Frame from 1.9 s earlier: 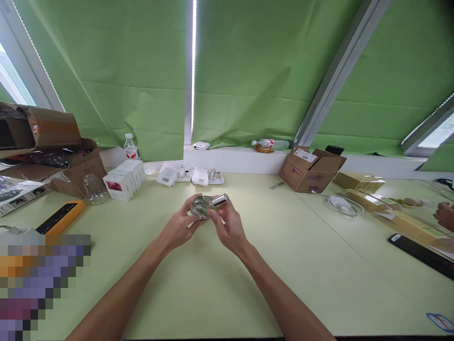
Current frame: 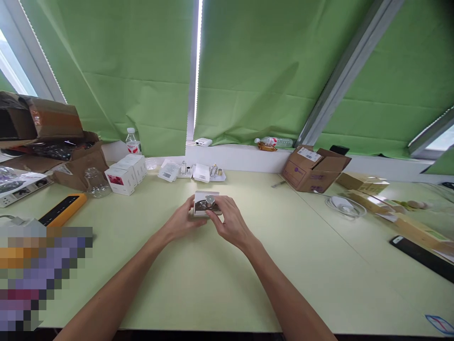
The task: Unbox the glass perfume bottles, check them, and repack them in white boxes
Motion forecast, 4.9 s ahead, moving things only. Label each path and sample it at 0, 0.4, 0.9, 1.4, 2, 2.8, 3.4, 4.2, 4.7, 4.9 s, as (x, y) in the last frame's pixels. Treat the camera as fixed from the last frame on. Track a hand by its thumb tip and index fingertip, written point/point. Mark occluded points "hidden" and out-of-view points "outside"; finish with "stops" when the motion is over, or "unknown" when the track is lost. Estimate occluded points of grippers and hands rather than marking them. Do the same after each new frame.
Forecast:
left hand: (206, 220)/(203, 197) (206, 217)/(205, 211) (206, 218)/(205, 211) (206, 217)/(206, 209) (205, 218)/(206, 210) (206, 218)/(206, 210) (206, 215)/(207, 208) (200, 208)/(195, 190) (198, 208)/(200, 198) (198, 208)/(201, 200)
right hand: (211, 212)/(208, 202) (209, 216)/(206, 204) (209, 217)/(204, 208) (209, 217)/(205, 208) (208, 216)/(204, 209) (206, 216)/(203, 211) (210, 212)/(207, 212) (217, 206)/(213, 204) stops

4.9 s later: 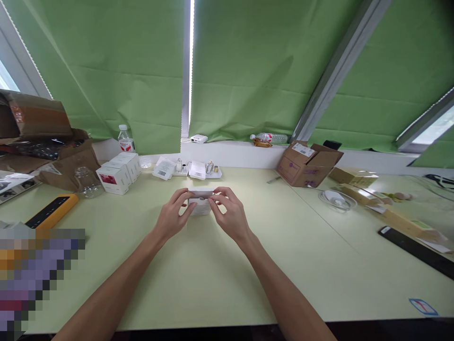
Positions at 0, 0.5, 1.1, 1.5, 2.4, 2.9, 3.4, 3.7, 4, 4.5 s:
left hand: (193, 205)/(196, 197) (192, 201)/(194, 197) (192, 201)/(192, 195) stops

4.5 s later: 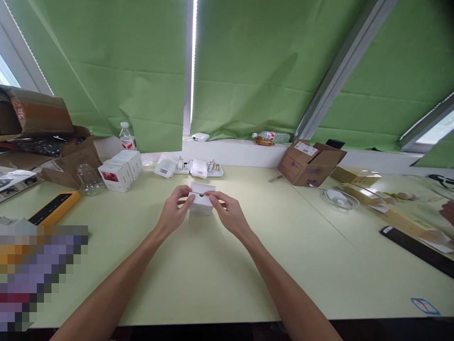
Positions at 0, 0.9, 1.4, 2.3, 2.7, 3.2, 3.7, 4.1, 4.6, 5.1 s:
right hand: (213, 197)/(205, 197) (212, 199)/(204, 196) (211, 201)/(203, 195) (211, 201)/(210, 198) (211, 201)/(211, 196) (211, 201)/(212, 193) (211, 202)/(212, 190) stops

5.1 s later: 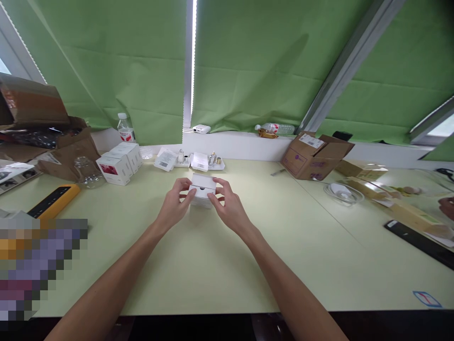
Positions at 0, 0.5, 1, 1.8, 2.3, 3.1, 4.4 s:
right hand: (212, 195)/(213, 181) (212, 195)/(213, 182) (212, 195)/(213, 181) (212, 195)/(213, 180) (212, 195)/(213, 181) (212, 195)/(213, 180) (208, 198)/(207, 187)

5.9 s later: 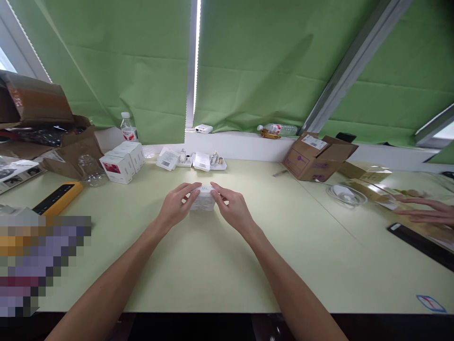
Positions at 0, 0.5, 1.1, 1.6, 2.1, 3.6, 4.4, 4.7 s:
white perfume box with green picture: (204, 198) (203, 197) (204, 197) (204, 198) (203, 197) (195, 202) (183, 193) (184, 193)
left hand: (198, 192)/(204, 187) (198, 192)/(203, 186) (198, 192)/(203, 186) (198, 194)/(204, 186) (199, 197)/(203, 187) (207, 206)/(200, 184) (191, 191)/(189, 177) (187, 188)/(187, 179)
right hand: (215, 193)/(210, 184) (214, 194)/(210, 183) (214, 194)/(211, 183) (214, 194)/(211, 181) (209, 202)/(210, 197) (202, 211)/(204, 217) (203, 214)/(199, 205) (203, 213)/(200, 205)

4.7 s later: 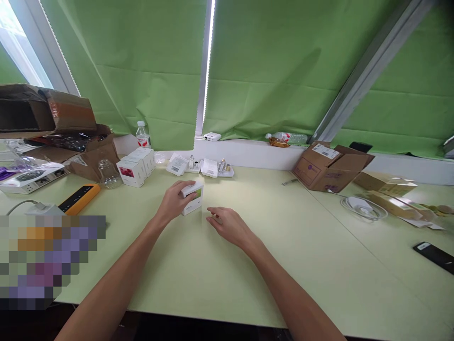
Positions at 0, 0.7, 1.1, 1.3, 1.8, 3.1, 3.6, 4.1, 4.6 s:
white perfume box with green picture: (192, 198) (193, 193) (159, 186) (140, 180) (130, 175) (123, 176) stops
flat white carton with insert and perfume bottle stacked on it: (216, 169) (216, 169) (216, 169) (216, 169) (216, 169) (216, 169) (216, 169) (217, 171) (219, 180)
left hand: (195, 193)/(195, 184) (203, 198)/(199, 183) (170, 188)/(168, 175) (153, 187)/(149, 172) (142, 187)/(120, 173) (175, 186)/(175, 189) (177, 188)/(176, 193) stops
right hand: (211, 219)/(207, 211) (210, 219)/(207, 212) (211, 218)/(207, 211) (211, 218)/(208, 211) (211, 218)/(208, 212) (216, 188)/(221, 179) (216, 185)/(221, 179) (217, 186)/(220, 183) (218, 199)/(223, 199)

